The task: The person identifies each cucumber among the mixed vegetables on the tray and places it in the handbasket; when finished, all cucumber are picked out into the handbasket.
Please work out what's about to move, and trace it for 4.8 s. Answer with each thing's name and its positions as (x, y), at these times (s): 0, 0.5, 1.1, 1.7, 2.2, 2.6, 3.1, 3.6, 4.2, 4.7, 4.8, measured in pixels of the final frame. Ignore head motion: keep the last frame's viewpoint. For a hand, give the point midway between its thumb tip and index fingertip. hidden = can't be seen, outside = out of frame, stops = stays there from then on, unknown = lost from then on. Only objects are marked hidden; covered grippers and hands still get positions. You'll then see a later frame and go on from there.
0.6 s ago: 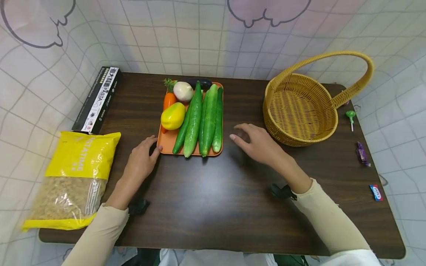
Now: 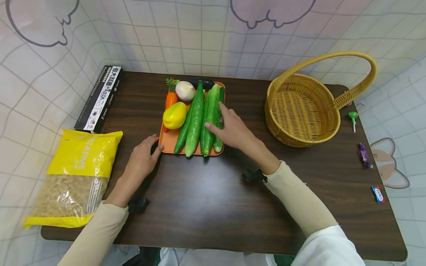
green cucumber: (211, 119) (211, 119) (209, 119) (212, 117) (217, 105) (220, 103) (246, 115) (296, 129) (308, 112) (300, 115) (296, 115)
right hand: (213, 113) (209, 110) (206, 113) (210, 109) (217, 99) (221, 100) (246, 113) (294, 127) (301, 104) (289, 106) (286, 106)

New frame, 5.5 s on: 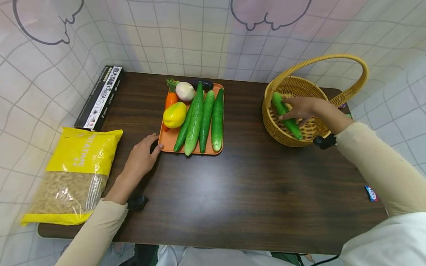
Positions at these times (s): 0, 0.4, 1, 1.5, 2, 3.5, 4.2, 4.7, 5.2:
green cucumber: (218, 120) (218, 120) (218, 120) (218, 120) (217, 121) (216, 119) (222, 116) (231, 107) (258, 108)
right hand: (277, 110) (277, 109) (273, 118) (227, 114) (215, 110) (213, 115) (220, 111) (229, 104) (256, 106)

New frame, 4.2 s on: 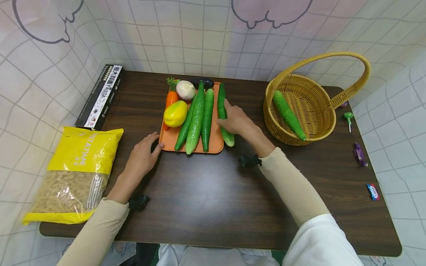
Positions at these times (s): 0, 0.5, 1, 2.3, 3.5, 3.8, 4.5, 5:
green cucumber: (223, 115) (232, 106) (259, 107) (319, 121) (299, 114) stops
right hand: (221, 110) (230, 102) (257, 105) (307, 114) (287, 106) (263, 112) (209, 110) (193, 108)

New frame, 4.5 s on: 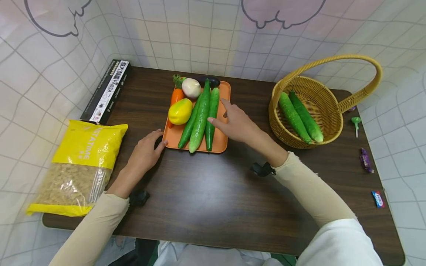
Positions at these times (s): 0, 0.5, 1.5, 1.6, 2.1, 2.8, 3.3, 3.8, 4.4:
green cucumber: (201, 117) (201, 118) (202, 117) (202, 117) (203, 116) (206, 113) (205, 111) (208, 110) (223, 108)
right hand: (214, 109) (198, 107) (201, 105) (200, 105) (201, 105) (205, 102) (203, 102) (205, 100) (220, 98)

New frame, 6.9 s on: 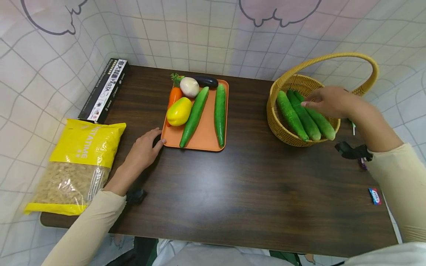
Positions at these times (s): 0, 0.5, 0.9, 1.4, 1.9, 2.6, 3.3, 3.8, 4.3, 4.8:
green cucumber: (220, 115) (220, 115) (220, 115) (217, 114) (216, 114) (222, 111) (270, 120) (342, 127) (316, 120) (293, 121)
right hand: (297, 104) (244, 114) (221, 108) (212, 109) (213, 108) (221, 105) (269, 120) (337, 129) (310, 111) (282, 110)

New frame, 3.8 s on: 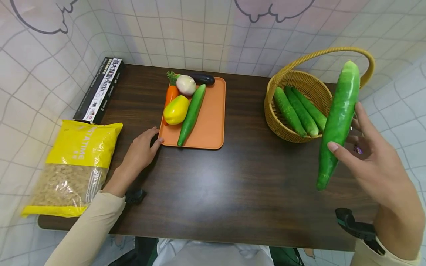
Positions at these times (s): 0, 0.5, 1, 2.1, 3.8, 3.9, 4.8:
green cucumber: (339, 123) (313, 117) (290, 117) (284, 114) stops
green cucumber: (192, 115) (192, 115) (192, 115) (192, 115) (200, 115) (202, 117) (209, 116)
right hand: (334, 125) (308, 107) (280, 107) (235, 120) (196, 110) (197, 111) (206, 112)

